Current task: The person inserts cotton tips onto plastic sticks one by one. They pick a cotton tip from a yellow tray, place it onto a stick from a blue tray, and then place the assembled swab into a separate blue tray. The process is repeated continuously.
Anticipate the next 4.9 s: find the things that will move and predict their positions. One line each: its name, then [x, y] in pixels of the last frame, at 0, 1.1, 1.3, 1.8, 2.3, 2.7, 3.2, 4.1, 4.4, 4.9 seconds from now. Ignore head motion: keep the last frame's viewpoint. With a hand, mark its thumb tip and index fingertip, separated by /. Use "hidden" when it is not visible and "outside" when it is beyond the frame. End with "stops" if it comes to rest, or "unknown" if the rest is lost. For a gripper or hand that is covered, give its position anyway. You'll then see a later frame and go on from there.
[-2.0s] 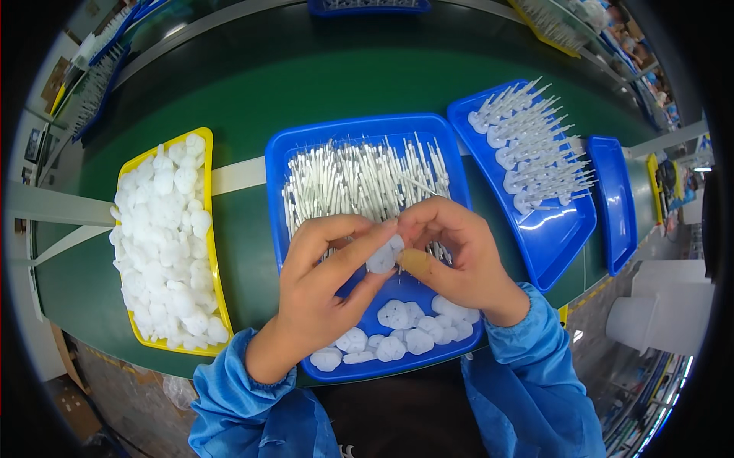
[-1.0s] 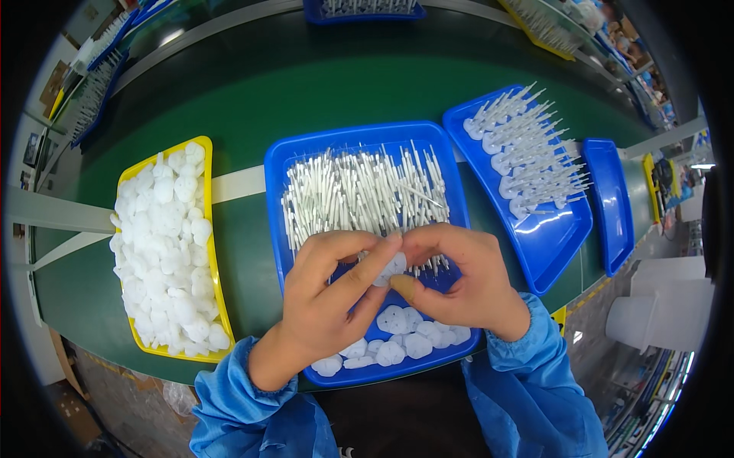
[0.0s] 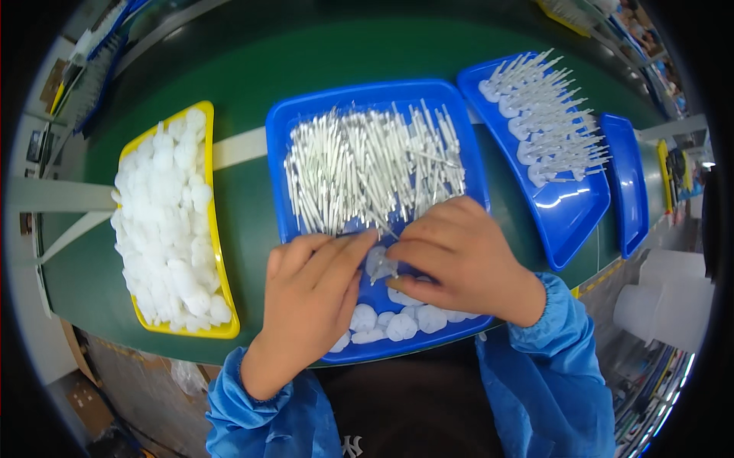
white plastic disc with sticks fitted: [381, 264] [566, 179] stops
white plastic disc with holes: hidden hidden hidden hidden hidden hidden [376, 210] [373, 178] [376, 193] [379, 201]
white stick with metal tip: hidden hidden hidden hidden hidden [445, 173] [455, 215] [409, 196] [411, 203] [414, 202]
left hand: [348, 280]/[363, 236] [333, 275]/[342, 266] [332, 272]/[341, 265] [335, 276]/[344, 266] [400, 249]/[431, 238] [414, 305]/[430, 274] [372, 221]/[385, 198] [369, 194]/[359, 151] [376, 201]/[370, 175] [380, 194]/[376, 183]
right hand: [409, 278]/[399, 262] [565, 195]/[570, 199] [542, 218]/[547, 212] [561, 210]/[566, 201] [426, 160]/[422, 151] [441, 182]/[447, 168] [449, 226]/[446, 204] [416, 208]/[407, 189] [411, 210]/[407, 191] [414, 216]/[408, 194]

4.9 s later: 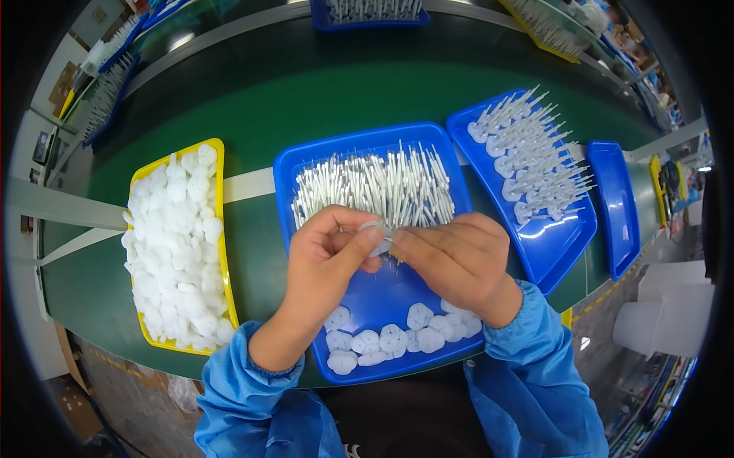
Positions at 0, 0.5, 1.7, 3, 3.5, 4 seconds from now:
white plastic disc with holes: [376, 237] [375, 226] [378, 236] [361, 248] [362, 234] [358, 231]
white stick with metal tip: [407, 238] [411, 237] hidden [383, 279] [374, 277] [364, 278]
left hand: [377, 231]/[374, 221] [379, 240]/[376, 205] [372, 252]/[383, 215] [366, 264]/[370, 229] [358, 242]/[359, 205] [361, 244]/[361, 205]
right hand: [406, 251]/[402, 233] [409, 246]/[407, 231] [400, 243]/[404, 236] [446, 254]/[434, 236] [433, 244]/[424, 238] [412, 254]/[396, 239]

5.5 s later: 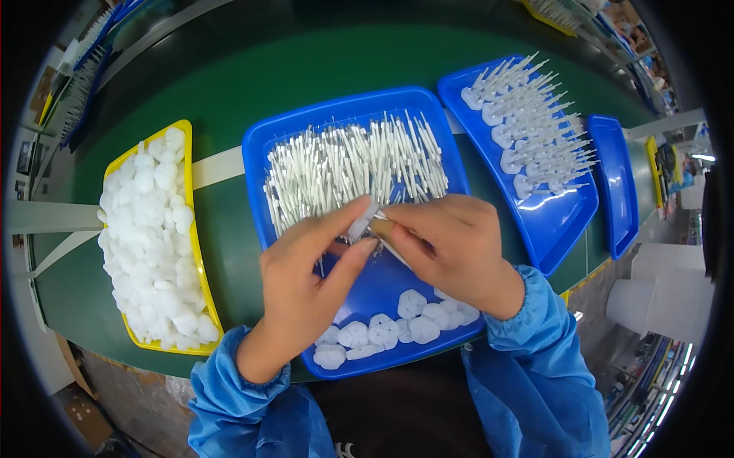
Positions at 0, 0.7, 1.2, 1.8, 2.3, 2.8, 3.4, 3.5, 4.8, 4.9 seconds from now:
white plastic disc with holes: [362, 221] [370, 235] [381, 240] [337, 219] [348, 209] [344, 209] [359, 219] [359, 220] [371, 232] [375, 234]
white stick with metal tip: [392, 251] hidden hidden [337, 276] [358, 260] [366, 256] [383, 257] [383, 257] hidden hidden
white stick with metal tip: [384, 219] hidden hidden [353, 272] [382, 251] [384, 247] [389, 255] [389, 255] hidden hidden
white stick with metal tip: hidden hidden hidden hidden [397, 226] [391, 223] [382, 216] [381, 216] hidden hidden
left hand: [365, 245]/[362, 202] [381, 257]/[374, 196] [383, 261]/[382, 202] [325, 223]/[342, 198] [337, 240]/[350, 172] [339, 235]/[338, 180] [345, 240]/[364, 198] [346, 241]/[364, 198] [378, 257]/[374, 202] [378, 258]/[376, 203]
right hand: [384, 232]/[387, 220] [413, 246]/[383, 225] [423, 258]/[394, 245] [433, 245]/[419, 234] [396, 231]/[390, 219] [390, 235]/[383, 217] [378, 234]/[383, 223] [380, 233]/[384, 222] [418, 251]/[390, 231] [422, 255]/[392, 239]

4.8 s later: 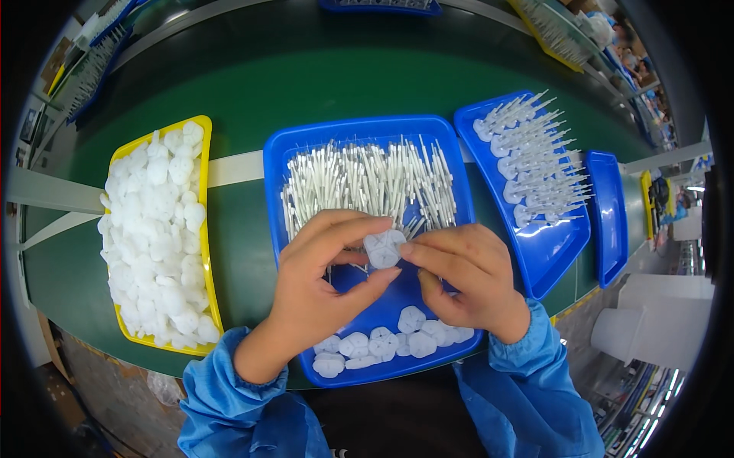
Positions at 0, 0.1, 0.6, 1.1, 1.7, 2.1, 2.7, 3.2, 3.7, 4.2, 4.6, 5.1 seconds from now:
white plastic disc with sticks fitted: [552, 214] [552, 214] [552, 214] [552, 214] [552, 214] [552, 214] [552, 214] [552, 214] [553, 226] [577, 233] stops
white plastic disc with holes: [384, 248] [388, 250] [403, 263] [386, 296] [367, 304] [473, 272] [561, 235] [572, 212] stops
left hand: [387, 272]/[391, 221] [387, 273]/[392, 221] [392, 294]/[405, 233] [358, 322]/[382, 256] [345, 306]/[351, 293] [337, 304]/[345, 287] [326, 293]/[334, 286] [320, 288]/[326, 281] [324, 290]/[331, 279] [326, 291]/[332, 282] [325, 291]/[330, 283] [367, 293]/[378, 268]
right hand: [424, 269]/[403, 249] [427, 273]/[405, 256] [433, 271]/[428, 249] [423, 291]/[419, 277] [384, 308]/[382, 297] [386, 305]/[386, 299] [565, 244]/[568, 242] [570, 226]/[572, 226] [541, 234]/[556, 234] [570, 239]/[580, 239] [572, 239]/[577, 239] [428, 262]/[428, 259]

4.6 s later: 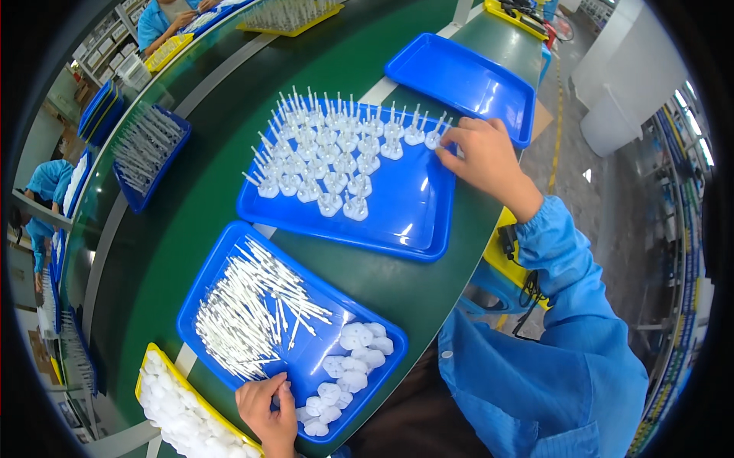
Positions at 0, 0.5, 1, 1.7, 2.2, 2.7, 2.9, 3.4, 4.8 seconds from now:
white plastic disc with holes: hidden hidden hidden [286, 351] [224, 341] [223, 331] [223, 331] [230, 327] [243, 332]
white stick with metal tip: hidden hidden [273, 283] [274, 309] [232, 325] [244, 322] [247, 318] [246, 317] [262, 320]
left hand: [282, 386]/[280, 379] [302, 368]/[289, 351] [327, 336]/[318, 319] [291, 360]/[286, 343] [232, 347]/[208, 324] [235, 339]/[209, 322] [237, 339]/[211, 321] [241, 338]/[218, 318] [257, 342]/[228, 322]
right hand: [439, 154]/[446, 147] [309, 323]/[304, 322] [282, 290]/[272, 279] [287, 310]/[269, 301] [247, 320]/[223, 319] [255, 323]/[240, 319] [256, 322]/[242, 318] [258, 329]/[248, 319] [260, 327]/[242, 320]

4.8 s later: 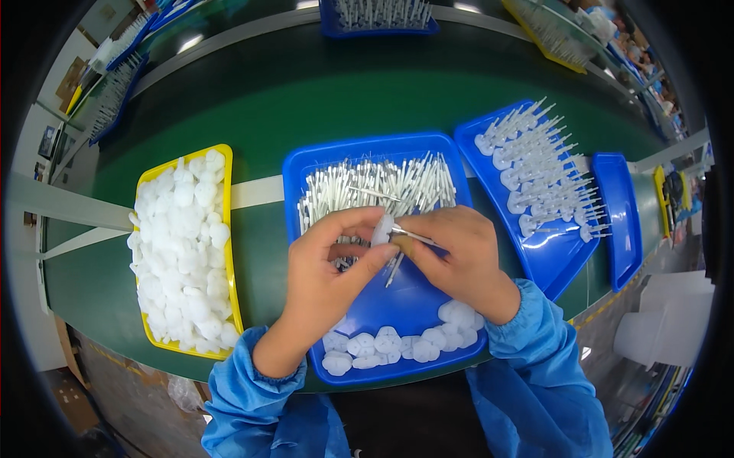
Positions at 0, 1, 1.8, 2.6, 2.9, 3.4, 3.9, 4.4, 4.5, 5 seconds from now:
white plastic disc with holes: [383, 230] [396, 253] [355, 243] [355, 235] [356, 234] [359, 237] [366, 247] [370, 241] [380, 252] [388, 263]
white stick with metal tip: [415, 237] hidden [368, 287] [380, 275] [379, 264] [385, 266] [387, 267] [385, 277] hidden hidden
white stick with metal tip: hidden hidden hidden [397, 253] [390, 245] [400, 247] [384, 243] [399, 254] hidden hidden
left hand: [386, 250]/[378, 208] [389, 256]/[406, 230] [355, 250]/[360, 228] [357, 247]/[356, 215] [357, 249]/[360, 217] [358, 252]/[366, 220] [357, 258]/[368, 225] [368, 261]/[368, 222] [365, 265]/[372, 226] [383, 281]/[395, 230]
right hand: [401, 239]/[399, 219] [411, 258]/[401, 232] [425, 277]/[413, 267] [397, 261]/[390, 246] [396, 261]/[392, 246] [388, 253]/[388, 243] [388, 255]/[393, 248] [398, 259]/[399, 236] [399, 265]/[397, 234] [399, 272]/[398, 242]

